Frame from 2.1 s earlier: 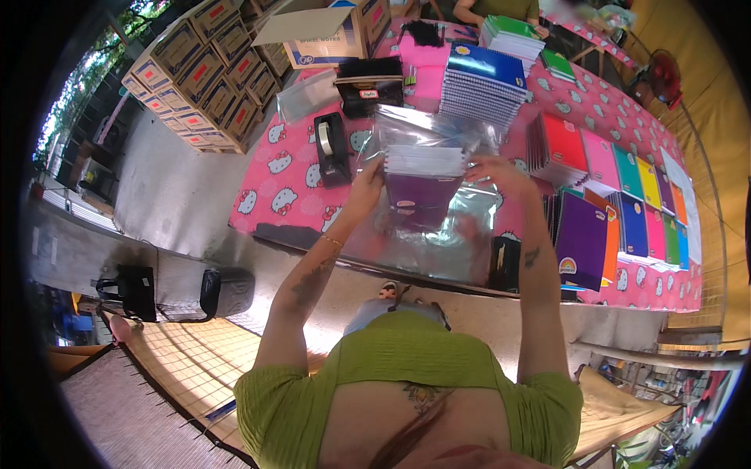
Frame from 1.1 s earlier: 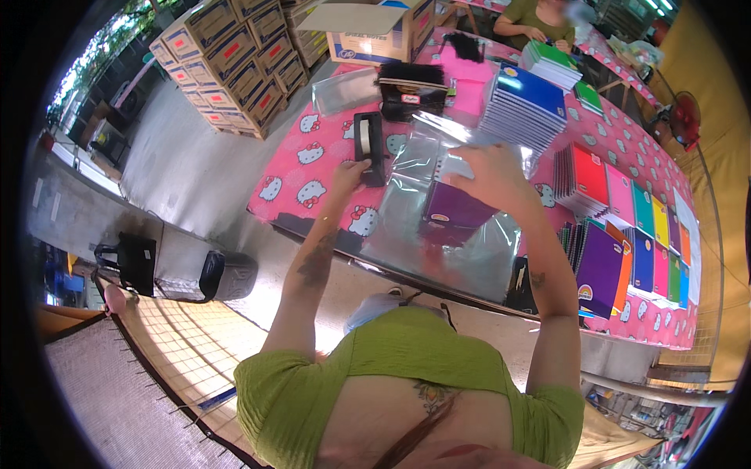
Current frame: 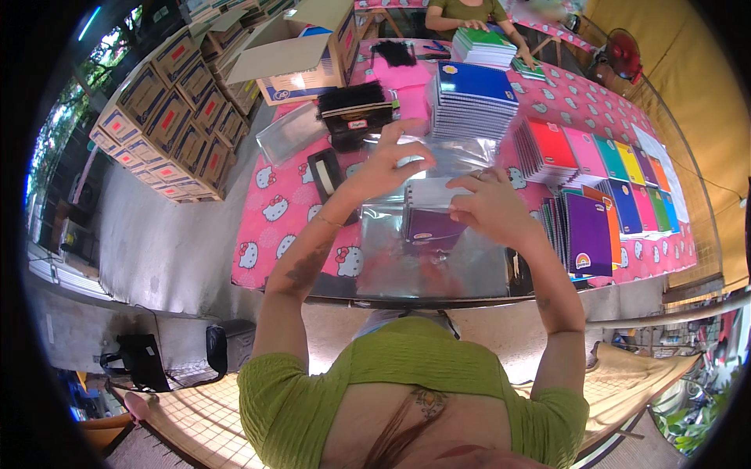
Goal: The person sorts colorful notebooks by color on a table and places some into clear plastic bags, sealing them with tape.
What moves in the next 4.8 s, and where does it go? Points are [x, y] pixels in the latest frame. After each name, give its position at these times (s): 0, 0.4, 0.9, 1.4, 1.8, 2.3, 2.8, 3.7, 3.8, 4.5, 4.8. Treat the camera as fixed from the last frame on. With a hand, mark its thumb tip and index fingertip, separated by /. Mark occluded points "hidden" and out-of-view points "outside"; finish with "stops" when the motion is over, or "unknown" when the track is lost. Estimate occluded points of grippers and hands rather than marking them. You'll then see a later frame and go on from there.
purple notebook bundle in clear plastic bag: [435, 216] [444, 211] [444, 217] [454, 212] [455, 213] [441, 212] [449, 213] [440, 210] stops
left hand: [425, 169]/[430, 164] [442, 176]/[447, 170] [450, 185]/[456, 155] [444, 172]/[442, 165] [442, 204]/[446, 182] [422, 185]/[422, 165] [429, 215]/[430, 192] [369, 163]/[363, 164] [351, 172]/[341, 171] [346, 199]/[339, 198] [439, 167]/[431, 161]
right hand: [459, 217]/[454, 209] [484, 211]/[496, 181] [455, 227]/[450, 206] [464, 217]/[464, 198] [460, 205]/[459, 197] [443, 163]/[433, 144] [461, 211]/[455, 194] [452, 182]/[451, 171] stops

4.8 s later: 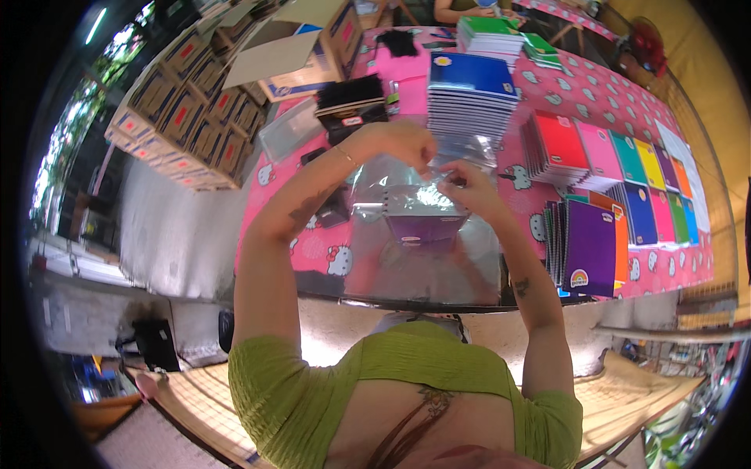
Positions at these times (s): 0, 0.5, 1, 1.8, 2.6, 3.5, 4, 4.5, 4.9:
purple notebook bundle in clear plastic bag: [425, 215] [436, 212] [427, 206] [415, 242] [420, 240] [427, 238] [412, 247] [401, 247] [407, 242]
left hand: [424, 169]/[416, 163] [432, 210]/[429, 171] [394, 246]/[378, 215] [393, 222]/[407, 193] [412, 171]/[419, 153] [390, 203]/[391, 195] [323, 203]/[324, 204] [364, 206]/[369, 192] [389, 198]/[395, 194]
right hand: [440, 188]/[441, 172] [450, 189]/[460, 162] [458, 227]/[456, 207] [436, 228]/[433, 209] [477, 200]/[469, 172] [479, 221]/[470, 203] [384, 213]/[397, 203] [380, 217]/[388, 197] [432, 245]/[438, 217]

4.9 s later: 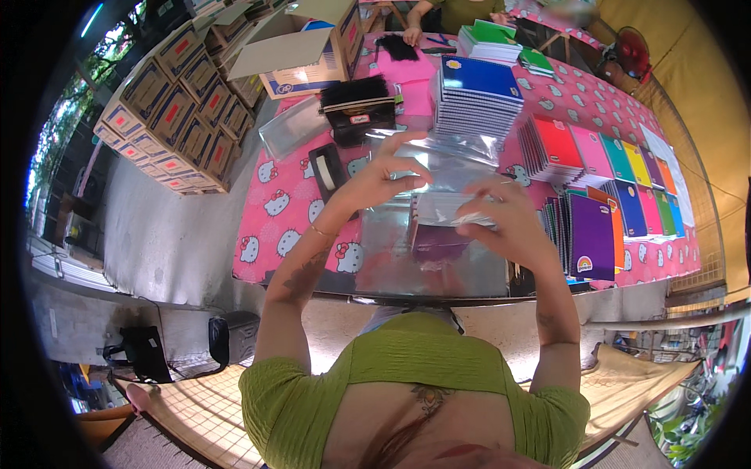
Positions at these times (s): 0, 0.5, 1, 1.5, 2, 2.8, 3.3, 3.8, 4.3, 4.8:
left hand: [421, 186]/[427, 182] [457, 201]/[463, 197] [438, 196]/[443, 189] [466, 198]/[468, 164] [422, 172]/[423, 169] [433, 208]/[440, 185] [432, 224]/[443, 208] [445, 204]/[441, 191] [374, 163]/[363, 156] [336, 215]/[339, 217]
right hand: [466, 230]/[474, 202] [468, 248]/[455, 222] [471, 247]/[467, 215] [468, 243]/[458, 213] [443, 174]/[444, 167] [474, 228]/[455, 183] [460, 229]/[463, 221] [467, 206]/[463, 180] [464, 196]/[463, 180] [464, 194]/[464, 178]

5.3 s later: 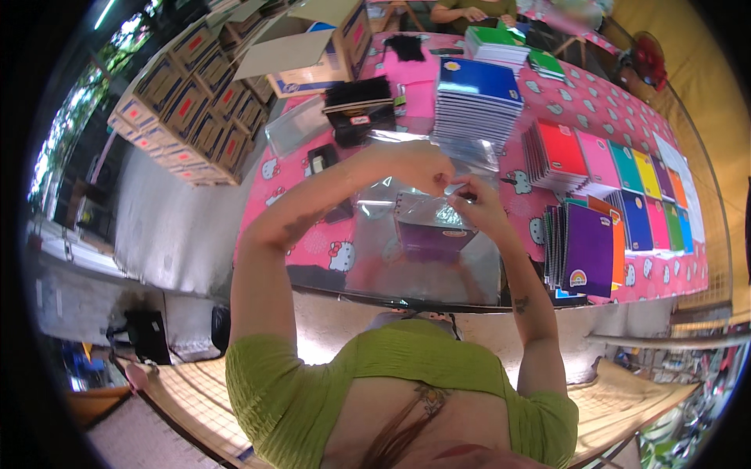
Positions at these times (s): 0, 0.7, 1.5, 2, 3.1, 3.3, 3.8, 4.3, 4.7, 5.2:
purple notebook bundle in clear plastic bag: [433, 225] [430, 218] [270, 175] stops
green spiral notebook: [672, 225] [672, 225] [672, 225] [672, 225] [675, 228] [689, 227] [699, 243] [648, 205] [625, 246] [625, 246]
light blue spiral notebook: [685, 229] [685, 229] [685, 229] [685, 229] [685, 229] [685, 229] [685, 229] [707, 227] [700, 257] [700, 257]
dark blue spiral notebook: [636, 222] [636, 222] [636, 222] [636, 222] [636, 222] [636, 222] [636, 222] [636, 222] [636, 222] [668, 235]
hot pink spiral notebook: [657, 223] [657, 223] [657, 223] [657, 223] [657, 223] [657, 223] [657, 223] [657, 223] [657, 223] [690, 233]
left hand: [440, 195]/[436, 185] [407, 244]/[396, 206] [267, 179]/[266, 186] [494, 220]/[490, 194] [672, 249]/[664, 220] [679, 217]/[670, 200] [679, 248]/[678, 233] [631, 213]/[602, 179] [635, 254]/[639, 224] [657, 234]/[664, 224]
right hand: [450, 200]/[454, 183] [445, 231]/[463, 198] [487, 258]/[490, 243] [636, 254]/[638, 246] [668, 251]/[669, 241] [689, 247]/[690, 239] [683, 234]/[690, 229] [673, 228]/[680, 206] [633, 242]/[649, 216] [696, 242]/[695, 235]

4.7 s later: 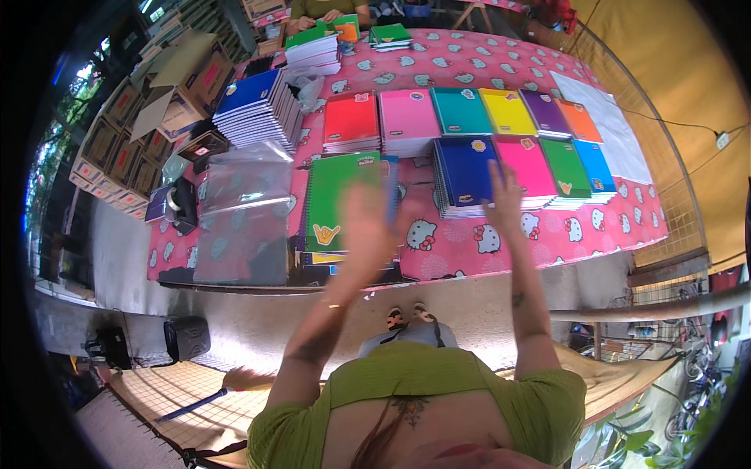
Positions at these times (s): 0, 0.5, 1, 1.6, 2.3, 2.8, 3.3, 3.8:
dark blue spiral notebook: [468, 170] [474, 176] [342, 212] [338, 206] hidden hidden hidden hidden
hot pink spiral notebook: [527, 165] [556, 164] [379, 194] [379, 194] [379, 194] hidden hidden hidden
red spiral notebook: [351, 117] [351, 117] [351, 117] [269, 61] [356, 156] [356, 156] [356, 156] hidden
light pink spiral notebook: [407, 114] [407, 114] [407, 114] [374, 160] [357, 266] [357, 266] [357, 266] hidden
teal spiral notebook: [460, 111] [460, 111] [460, 111] [460, 111] [474, 111] [437, 96] [320, 157] [303, 204]
yellow spiral notebook: [507, 111] [507, 111] [507, 111] [507, 111] [517, 116] [515, 106] [365, 197] [395, 189]
left hand: [416, 210]/[392, 169] [441, 174]/[450, 158] [381, 166]/[368, 138] [253, 69]/[247, 59] [462, 99]/[449, 88] [424, 79]/[421, 73] [318, 44]/[318, 36] [531, 81]/[524, 67]
right hand: [485, 199]/[494, 159] [580, 176]/[581, 168] [443, 153]/[441, 142] [388, 201]/[388, 188] [532, 130]/[544, 123] [532, 106]/[538, 96] [386, 224]/[381, 182] [568, 127]/[580, 118]

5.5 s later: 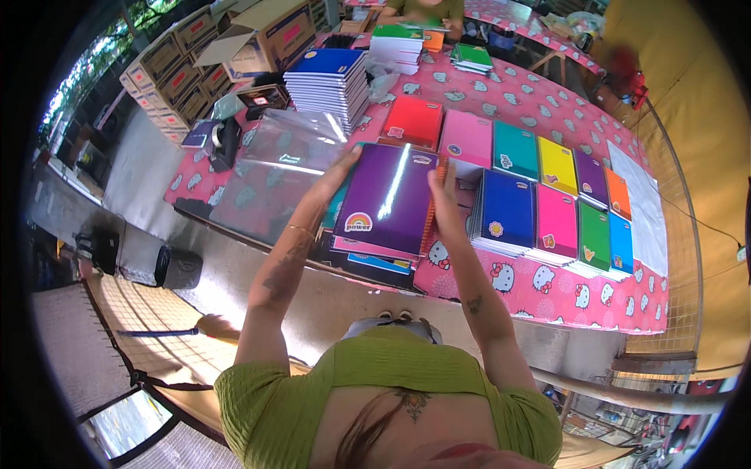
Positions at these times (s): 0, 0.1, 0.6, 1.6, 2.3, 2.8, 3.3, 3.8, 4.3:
purple spiral notebook: [388, 197] [375, 198] [385, 196] [414, 195] [401, 216] [394, 205] [392, 204] [392, 200] [390, 193]
left hand: [351, 144]/[358, 152] [350, 148]/[357, 158] [364, 223]/[378, 221] [326, 233]/[328, 230] [407, 144]/[411, 155] [369, 136]/[382, 147] [350, 150]/[372, 162] [348, 171]/[366, 185] [365, 150]/[377, 165]
right hand: [433, 173]/[448, 165] [415, 170]/[433, 154] [368, 150]/[374, 153] [465, 157]/[446, 161] [404, 279]/[388, 269] [413, 255]/[401, 225] [468, 242]/[461, 237] [442, 202]/[409, 203] [442, 169]/[443, 175]

